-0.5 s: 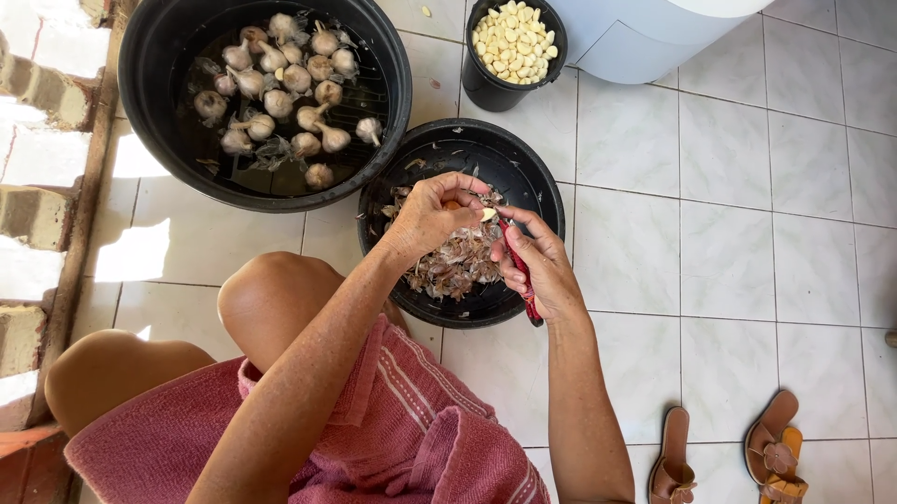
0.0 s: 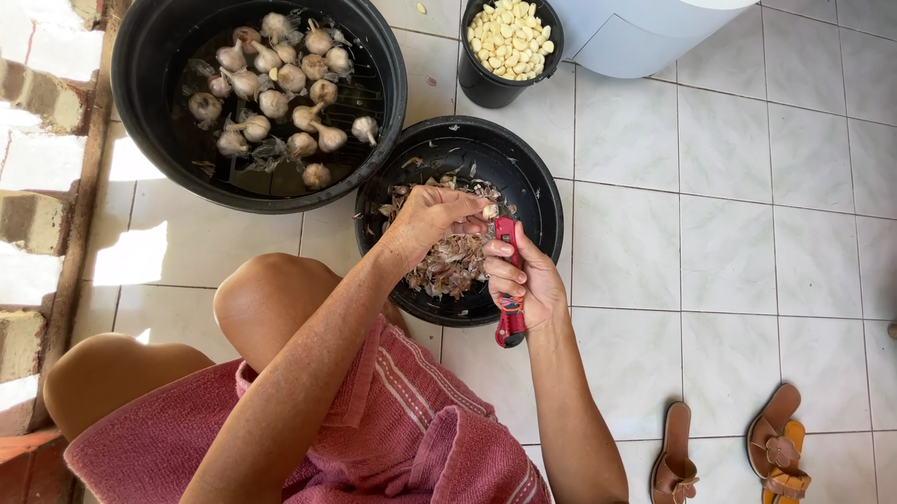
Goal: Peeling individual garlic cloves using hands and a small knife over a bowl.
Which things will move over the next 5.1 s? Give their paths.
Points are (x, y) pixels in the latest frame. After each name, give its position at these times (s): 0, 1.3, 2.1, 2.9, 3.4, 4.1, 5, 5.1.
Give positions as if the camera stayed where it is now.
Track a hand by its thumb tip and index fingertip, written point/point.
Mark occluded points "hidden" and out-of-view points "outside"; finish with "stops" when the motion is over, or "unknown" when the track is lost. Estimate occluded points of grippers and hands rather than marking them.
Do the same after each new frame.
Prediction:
small red-handled knife: (509, 283) (520, 196) (518, 236) (507, 256) (506, 262) (501, 255) (498, 266) (497, 265)
left hand: (487, 200)/(492, 203) (455, 208)/(455, 173) (486, 209)/(488, 185) (483, 203)/(481, 196) (487, 202)/(483, 195) (483, 199)/(487, 188) (479, 210)/(485, 196) (479, 207)/(485, 195)
right hand: (518, 225)/(509, 246) (484, 176)/(485, 156) (497, 206)/(496, 195) (494, 219)/(495, 187) (497, 217)/(496, 187) (490, 218)/(492, 188) (490, 218)/(490, 198) (490, 216)/(488, 199)

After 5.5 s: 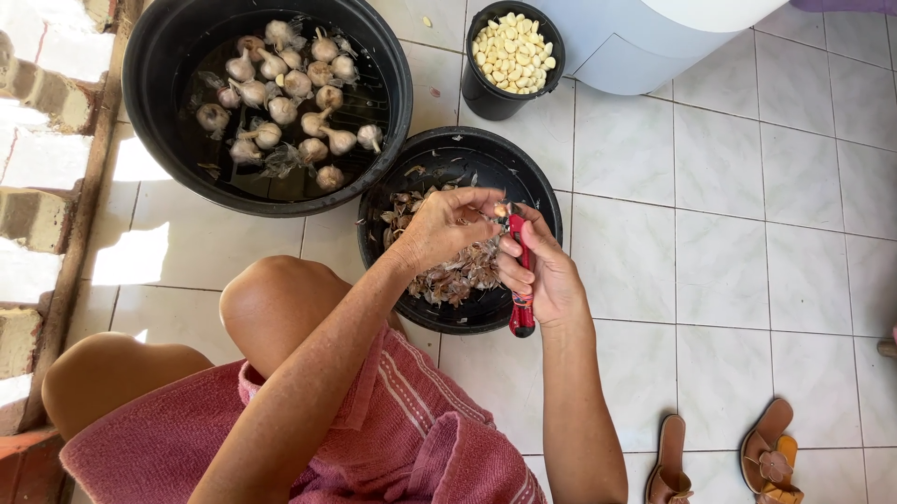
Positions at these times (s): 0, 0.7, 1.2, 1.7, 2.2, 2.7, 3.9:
small red-handled knife: (520, 273) (498, 263) (494, 263) (505, 245) (518, 269) (514, 270) (517, 263)
garlic clove: (500, 210) (476, 188) (479, 190) (483, 200) (490, 209) (486, 209) (483, 231)
left hand: (501, 229)/(503, 198) (476, 191)/(476, 186) (479, 193)/(478, 185) (484, 201)/(484, 197) (487, 205)/(489, 202) (492, 211)/(488, 203) (482, 241)/(493, 213)
right hand: (527, 223)/(514, 211) (489, 228)/(491, 198) (487, 224)/(486, 196) (505, 214)/(504, 187) (514, 223)/(499, 207) (504, 224)/(494, 208) (494, 230)/(498, 228)

